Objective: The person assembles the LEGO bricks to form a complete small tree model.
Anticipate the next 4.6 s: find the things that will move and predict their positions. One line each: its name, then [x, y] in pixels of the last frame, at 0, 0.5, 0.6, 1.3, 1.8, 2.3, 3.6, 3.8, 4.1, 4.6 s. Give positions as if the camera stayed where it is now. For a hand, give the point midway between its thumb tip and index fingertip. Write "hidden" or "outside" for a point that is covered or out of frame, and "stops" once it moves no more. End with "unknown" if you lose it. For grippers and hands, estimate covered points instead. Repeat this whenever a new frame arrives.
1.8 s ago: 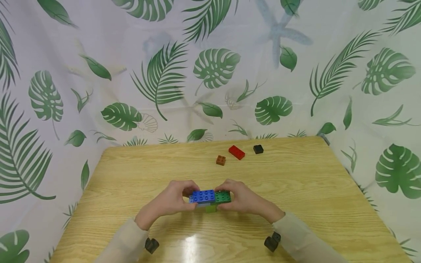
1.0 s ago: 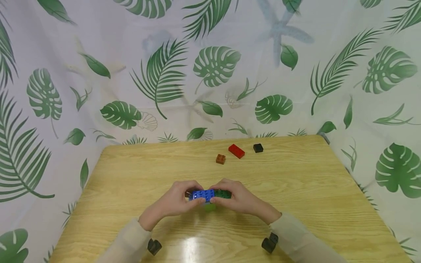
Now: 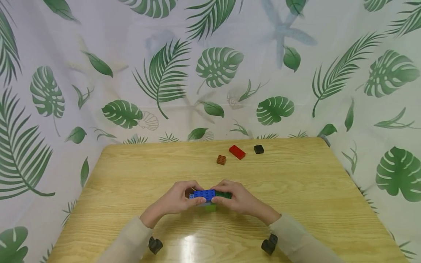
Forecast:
small orange LEGO brick: [221, 159] [221, 159] [221, 159] [221, 159] [221, 159] [223, 162] [220, 187] [220, 190] stops
right hand: [218, 189] [223, 174] [225, 168] [226, 158] [225, 159] [228, 160] [225, 183] [225, 186] stops

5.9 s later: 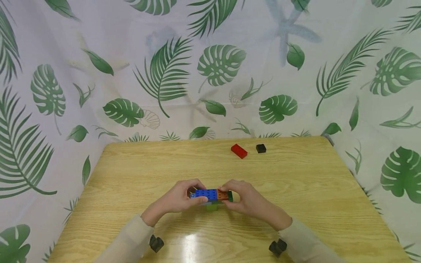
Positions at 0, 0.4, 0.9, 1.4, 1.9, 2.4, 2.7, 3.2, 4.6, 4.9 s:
long red LEGO brick: [239, 150] [239, 150] [239, 150] [239, 150] [239, 150] [239, 151] [240, 150] [239, 150] [223, 167] [219, 174]
right hand: [226, 191] [227, 191] [227, 191] [228, 190] [240, 159] [244, 154] [247, 151] [246, 150] [233, 165] [230, 172]

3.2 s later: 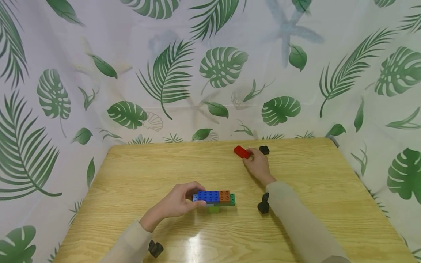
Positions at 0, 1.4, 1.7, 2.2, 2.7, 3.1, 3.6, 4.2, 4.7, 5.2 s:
long red LEGO brick: [242, 152] [225, 168] [222, 176] [217, 186] [213, 194] stops
right hand: [249, 152] [236, 166] [233, 173] [229, 182] [226, 188] [227, 190] [227, 190] [226, 190] [226, 190] [242, 166]

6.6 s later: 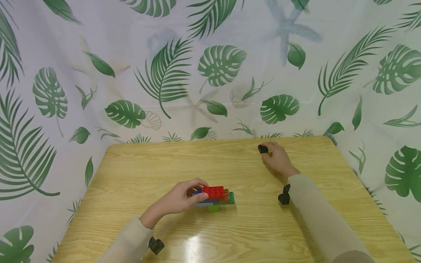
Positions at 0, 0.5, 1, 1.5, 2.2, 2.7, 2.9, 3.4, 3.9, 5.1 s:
small black LEGO brick: [263, 148] [262, 150] [261, 151] [252, 152] [235, 160] [223, 170] [219, 175] [214, 188] [213, 190] [213, 192]
right hand: [265, 148] [265, 148] [263, 150] [255, 150] [240, 158] [229, 168] [225, 173] [220, 184] [219, 187] [219, 188]

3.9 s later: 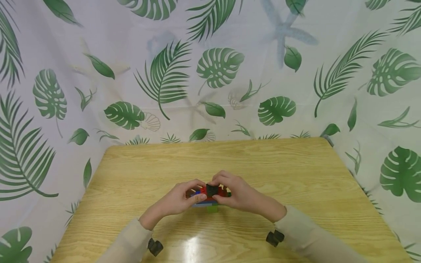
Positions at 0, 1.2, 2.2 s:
LEGO tree model with blue and green bricks on a lime trunk: [212, 202] [212, 202] [219, 176]
long red LEGO brick: [207, 194] [206, 194] [216, 163]
small black LEGO brick: [212, 190] [212, 192] [215, 157]
left hand: [214, 187] [215, 189] [218, 163]
right hand: [218, 187] [218, 188] [233, 165]

